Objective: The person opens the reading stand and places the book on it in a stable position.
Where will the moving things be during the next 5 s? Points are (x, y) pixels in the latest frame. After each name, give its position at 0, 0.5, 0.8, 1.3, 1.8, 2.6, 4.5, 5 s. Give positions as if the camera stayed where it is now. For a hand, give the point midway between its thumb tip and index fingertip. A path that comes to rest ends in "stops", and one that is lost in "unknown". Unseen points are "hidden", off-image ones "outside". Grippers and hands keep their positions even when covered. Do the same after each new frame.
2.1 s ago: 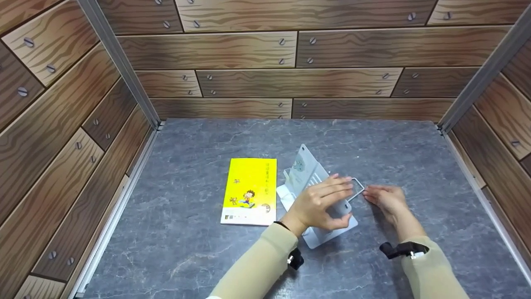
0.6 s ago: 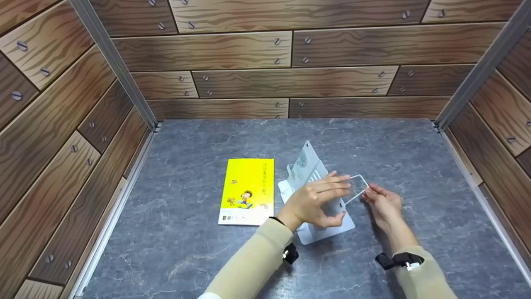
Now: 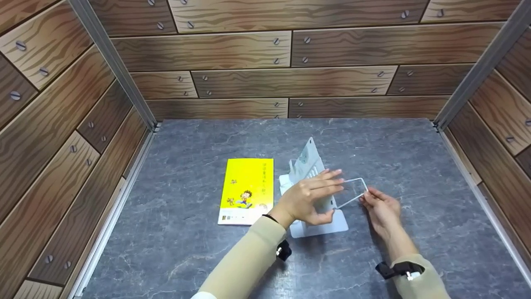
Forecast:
left hand: (345, 203) (342, 201) (342, 202) (342, 203) (343, 202) (346, 203) (354, 206) (355, 206)
right hand: (369, 193) (364, 192) (360, 192) (352, 192) (344, 192) (337, 195) unknown

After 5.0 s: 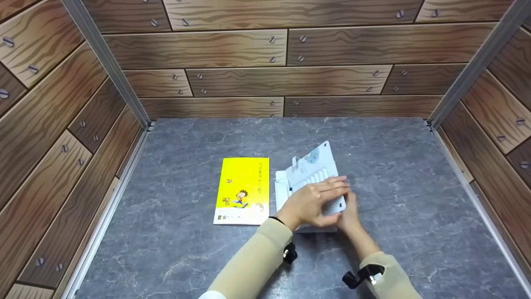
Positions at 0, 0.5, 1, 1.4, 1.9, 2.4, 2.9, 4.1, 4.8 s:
left hand: (351, 205) (351, 204) (348, 201) (344, 193) (326, 162) (314, 151) (317, 151) (319, 155) (313, 156)

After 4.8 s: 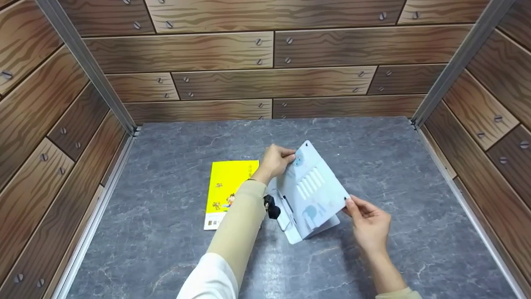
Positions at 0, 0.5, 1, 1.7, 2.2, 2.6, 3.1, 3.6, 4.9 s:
left hand: (302, 158) (300, 159) (298, 160) (295, 163) (292, 165) (291, 166) (288, 170) (287, 171) (285, 175)
right hand: (353, 201) (357, 196) (360, 191) (362, 186) (362, 181) (362, 178) (360, 175) (359, 171) (355, 163)

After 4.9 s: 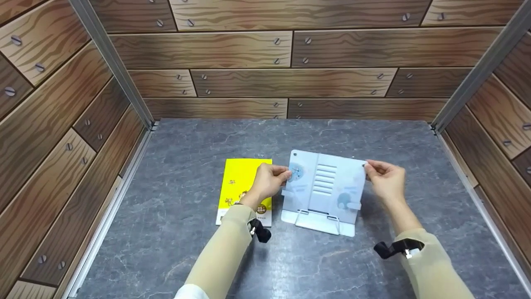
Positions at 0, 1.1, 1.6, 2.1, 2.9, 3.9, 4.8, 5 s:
right hand: (370, 166) (367, 162) (367, 161) (368, 162) (368, 160) (369, 161) (351, 175) (342, 179)

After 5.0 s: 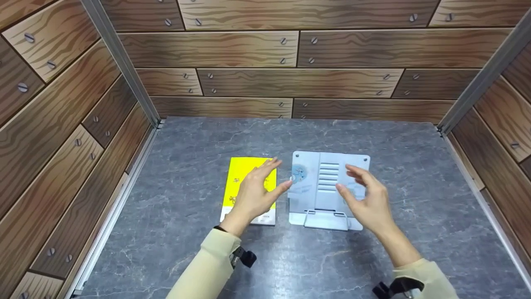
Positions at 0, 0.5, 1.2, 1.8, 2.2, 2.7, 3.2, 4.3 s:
left hand: (293, 175) (268, 177) (243, 178) (238, 183) stops
right hand: (347, 179) (323, 185) (297, 195) (283, 203) (281, 202) (279, 203) (279, 202) (283, 202)

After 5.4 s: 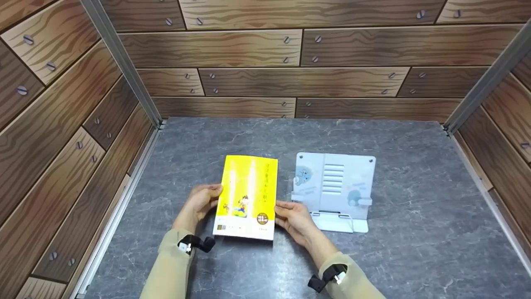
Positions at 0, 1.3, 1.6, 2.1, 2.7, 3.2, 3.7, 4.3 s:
yellow book: (247, 196) (254, 197) (256, 199) (261, 190) (271, 177) (279, 171) (288, 162) (298, 152)
left hand: (233, 189) (237, 192) (240, 193) (242, 184) (250, 174) (259, 167) (267, 158) (276, 150)
right hand: (281, 206) (289, 197) (292, 196) (296, 188) (307, 177) (316, 170) (325, 162) (335, 154)

